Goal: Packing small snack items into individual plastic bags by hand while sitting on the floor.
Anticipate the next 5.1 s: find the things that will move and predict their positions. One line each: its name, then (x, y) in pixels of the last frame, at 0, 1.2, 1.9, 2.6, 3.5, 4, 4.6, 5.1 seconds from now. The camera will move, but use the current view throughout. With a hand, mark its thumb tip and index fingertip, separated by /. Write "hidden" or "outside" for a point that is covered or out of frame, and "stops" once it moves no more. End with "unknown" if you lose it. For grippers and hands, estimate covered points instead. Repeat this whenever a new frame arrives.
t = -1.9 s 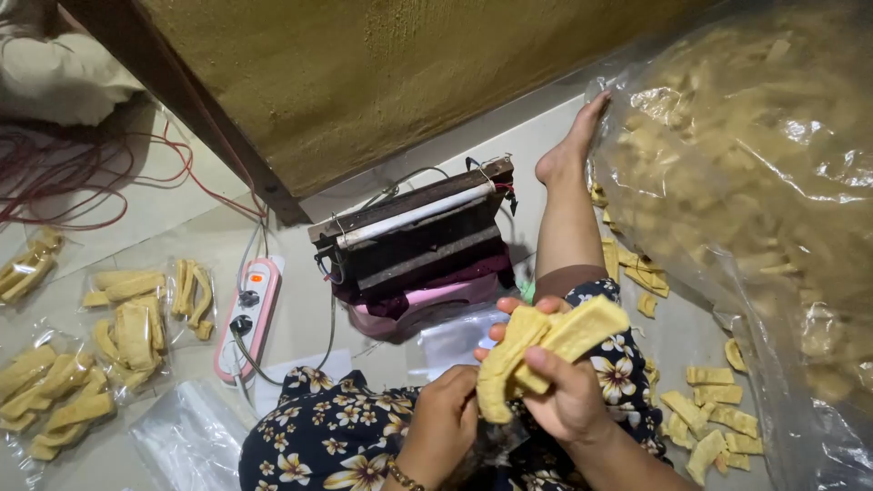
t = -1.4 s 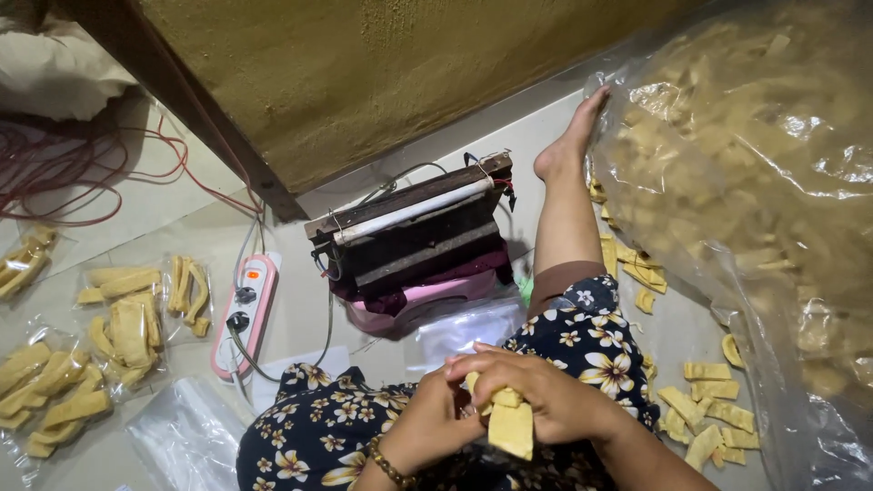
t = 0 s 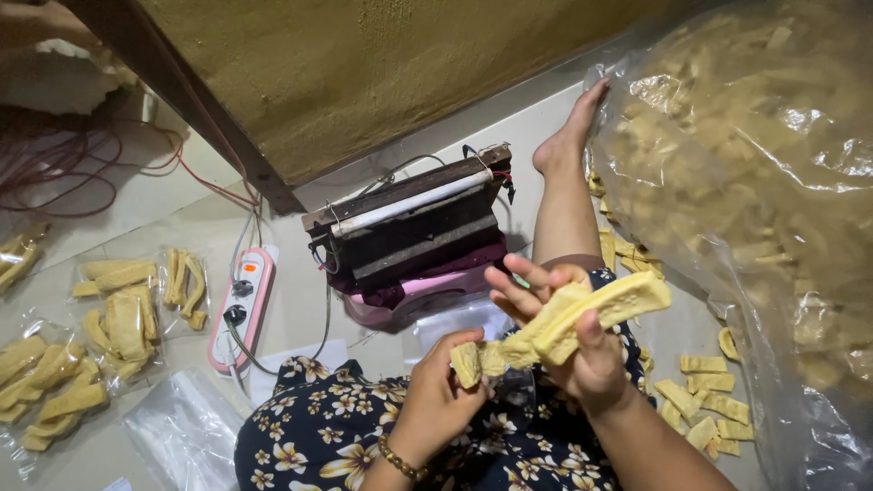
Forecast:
bunch of yellow snack strips: (559, 325) (471, 361) (484, 386) (508, 386) (493, 405) (504, 416) (466, 368) (454, 285)
small clear plastic bag: (505, 391) (476, 384) (490, 391) (511, 390) (500, 398) (508, 428) (466, 372) (453, 283)
left hand: (481, 388)/(481, 337) (466, 395)/(475, 332) (504, 408)/(494, 360) (519, 409)/(508, 360) (515, 426)/(491, 356) (482, 442)/(484, 427) (437, 394)/(437, 378) (399, 242)/(402, 243)
right hand: (585, 313)/(551, 282) (491, 377)/(467, 348) (586, 264)/(579, 256) (546, 347)/(535, 343) (546, 376)/(525, 327) (541, 443)/(532, 435) (505, 377)/(496, 370) (466, 217)/(465, 219)

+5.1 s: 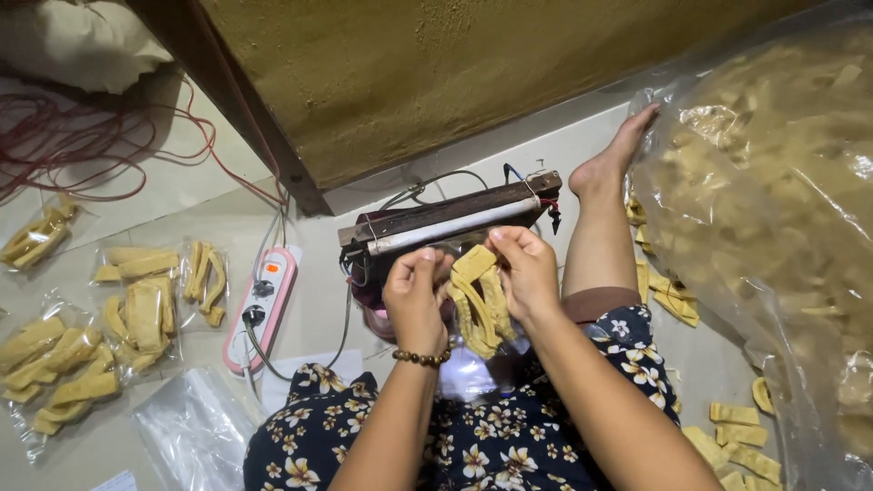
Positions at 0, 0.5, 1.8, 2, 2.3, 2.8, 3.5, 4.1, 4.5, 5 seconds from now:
bunch of yellow snack strips: (479, 303) (472, 295) outside (382, 453) hidden hidden hidden hidden hidden hidden
small clear plastic bag: (479, 300) (472, 293) outside (382, 453) hidden hidden hidden hidden hidden hidden
pile of loose yellow snack strips: (737, 446) (737, 446) (737, 446) (737, 446) (737, 446) (753, 431) (738, 421) (738, 421) (738, 421) (767, 390)
left hand: (428, 255)/(431, 255) (421, 248)/(425, 246) outside (320, 396)/(331, 379) (286, 375)/(241, 345) (460, 357)/(449, 340) (457, 358)/(446, 341) (456, 358)/(444, 341) (458, 357)/(447, 341) (455, 364)/(442, 346)
right hand: (497, 233)/(496, 235) (492, 227)/(491, 226) outside/(451, 479) (496, 466)/(471, 423) (678, 355)/(688, 333) (677, 384)/(683, 362) (635, 373)/(634, 367) (650, 386)/(635, 409) (659, 439)/(642, 419) (655, 313)/(662, 303)

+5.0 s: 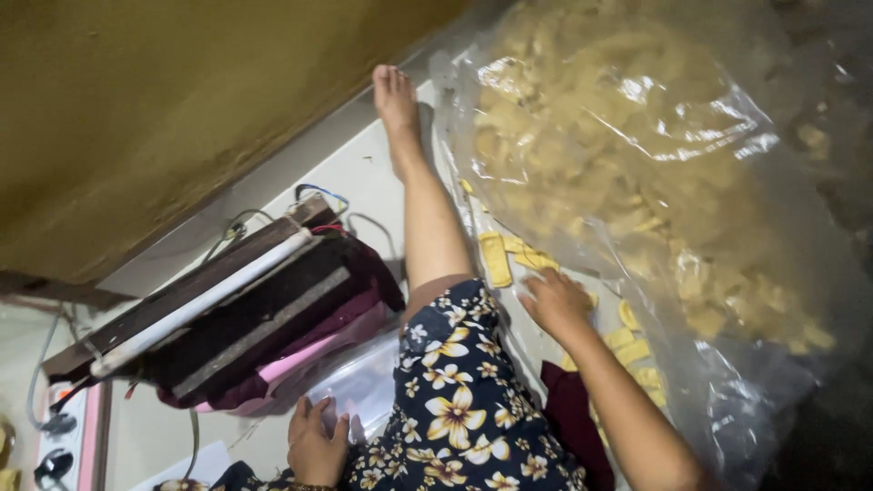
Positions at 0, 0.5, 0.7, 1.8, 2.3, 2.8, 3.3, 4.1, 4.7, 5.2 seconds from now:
bunch of yellow snack strips: hidden hidden hidden (568, 310) (566, 316) (564, 325) (579, 343) (566, 348) (413, 474) outside
small clear plastic bag: hidden hidden hidden (337, 441) outside outside outside outside outside outside
pile of loose yellow snack strips: (628, 348) (585, 344) (601, 348) (596, 381) (624, 427) stops
left hand: (345, 420)/(328, 404) (357, 429)/(325, 399) (355, 425)/(321, 397) outside/(297, 434) outside/(386, 448) outside outside outside outside/(323, 472) outside/(305, 468)
right hand: (522, 297)/(527, 283) (549, 300)/(558, 265) (572, 366)/(569, 336) (593, 341)/(589, 294) (562, 319)/(580, 298) (572, 345)/(578, 306) (579, 363)/(594, 322) (565, 376)/(570, 340) outside/(401, 476) outside

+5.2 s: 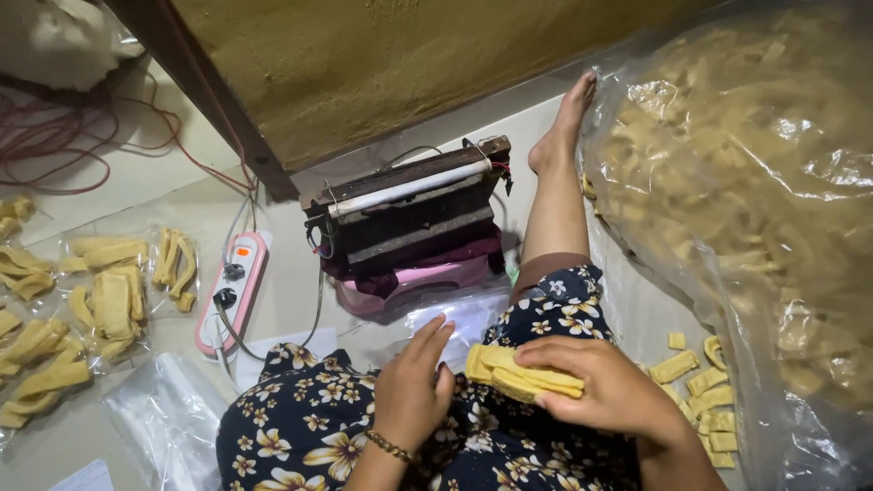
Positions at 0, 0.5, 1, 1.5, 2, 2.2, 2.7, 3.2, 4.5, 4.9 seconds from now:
bunch of yellow snack strips: (521, 374) (502, 371) (501, 363) (518, 368) (533, 348) (531, 348) (537, 350) (505, 377) (498, 407) (507, 389)
small clear plastic bag: (457, 409) (480, 404) (483, 399) (479, 376) (492, 378) (494, 376) (502, 382) (481, 430) (507, 395) (518, 385)
small yellow snack piece: (677, 340) (677, 340) (677, 340) (677, 340) (677, 340) (677, 340) (677, 340) (677, 340) hidden (622, 278)
left hand: (440, 369)/(449, 327) (466, 388)/(479, 339) (470, 386)/(479, 329) (489, 383)/(472, 336) (500, 388)/(467, 355) (501, 382)/(473, 345) (507, 388)/(477, 340) (513, 382)/(507, 360) (506, 366)/(503, 336) (533, 398)/(515, 324)
right hand: (549, 399)/(522, 362) (514, 397)/(496, 358) (505, 385)/(510, 355) (541, 377)/(531, 356) (552, 353)/(544, 328) (550, 355)/(541, 332) (558, 358)/(544, 334) (517, 374)/(498, 325) (662, 313)/(665, 294) (629, 296)/(633, 264)

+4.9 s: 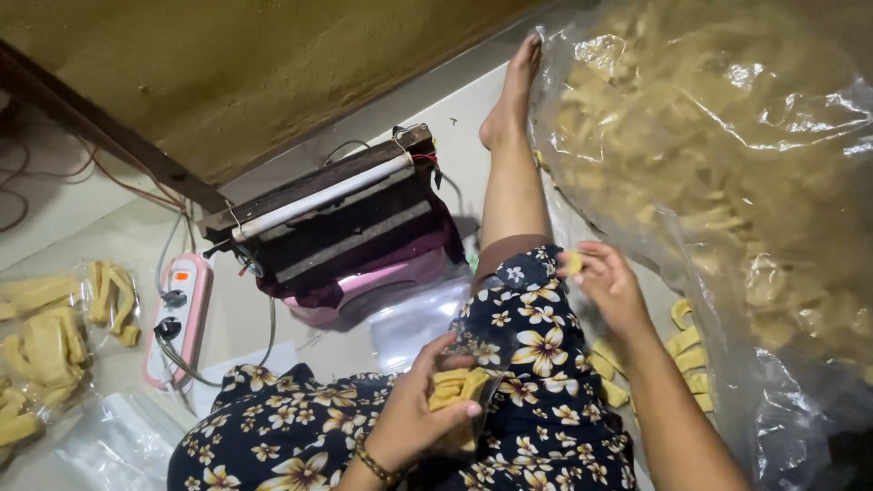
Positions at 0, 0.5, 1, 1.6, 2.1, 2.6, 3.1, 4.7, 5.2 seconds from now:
bunch of yellow snack strips: (457, 398) (454, 410) (444, 426) (419, 422) (426, 416) (399, 415) (383, 292) (355, 452) (408, 472)
small clear plastic bag: (464, 396) (465, 407) (450, 431) (433, 410) (428, 426) (402, 415) (381, 292) (364, 444) (408, 472)
small yellow snack piece: (573, 262) (480, 396) hidden hidden hidden hidden hidden hidden hidden
left hand: (478, 408)/(458, 330) (463, 428)/(452, 350) (457, 428)/(456, 366) (438, 439)/(424, 371) (404, 457)/(401, 451) (356, 430)/(373, 401) (329, 269)/(339, 280) (311, 452)/(312, 448) (375, 456)/(380, 442)
right hand: (579, 282)/(582, 246) (519, 393)/(464, 385) (472, 414)/(470, 409) (509, 382)/(489, 340) (476, 443)/(465, 434) (465, 399)/(457, 396) (411, 229)/(406, 231) (472, 354)/(444, 368) (391, 475)/(377, 477)

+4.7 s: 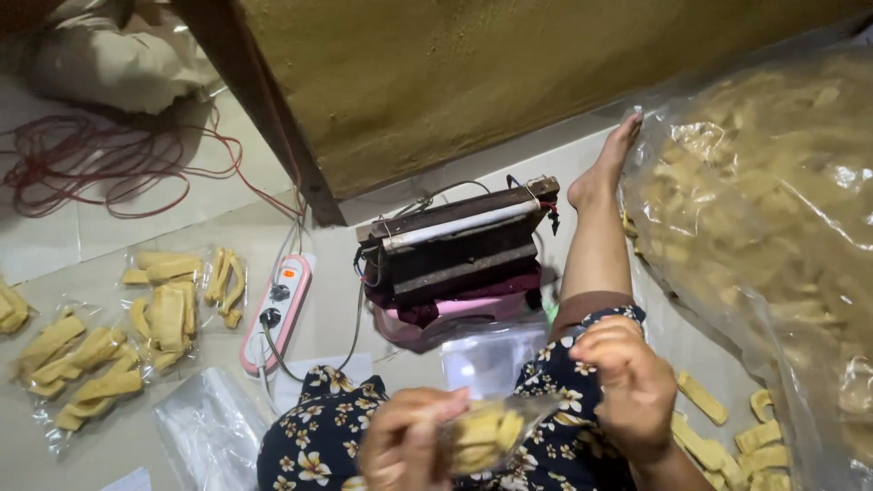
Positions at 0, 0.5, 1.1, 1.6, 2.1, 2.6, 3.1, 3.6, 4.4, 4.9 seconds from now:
bunch of yellow snack strips: (484, 436) (468, 489) hidden hidden hidden hidden hidden hidden hidden hidden
small clear plastic bag: (494, 431) (468, 489) hidden hidden hidden hidden hidden hidden hidden hidden
bunch of yellow snack strips: hidden hidden hidden (720, 373) (705, 363) (704, 365) (568, 417) (518, 426) (570, 374) (566, 376)
small clear plastic bag: hidden hidden hidden hidden (457, 366) (483, 386) (473, 380) (468, 388) (473, 370) (470, 429)
left hand: (444, 428)/(447, 424) (419, 472)/(426, 458) (432, 384)/(418, 357) (454, 371)/(444, 340) (441, 359)/(427, 343) (469, 383)/(474, 352) (454, 378)/(461, 355) (463, 393)/(471, 370) (454, 401)/(454, 384) (470, 409)/(481, 373)
right hand: (594, 373)/(563, 381) (487, 475)/(471, 475) (640, 116)/(636, 113) (654, 110)/(649, 107) (651, 111)/(645, 112) (651, 117)/(646, 115) (644, 114)/(643, 114) (512, 452)/(484, 396) (585, 348)/(575, 315) (580, 363)/(595, 321)

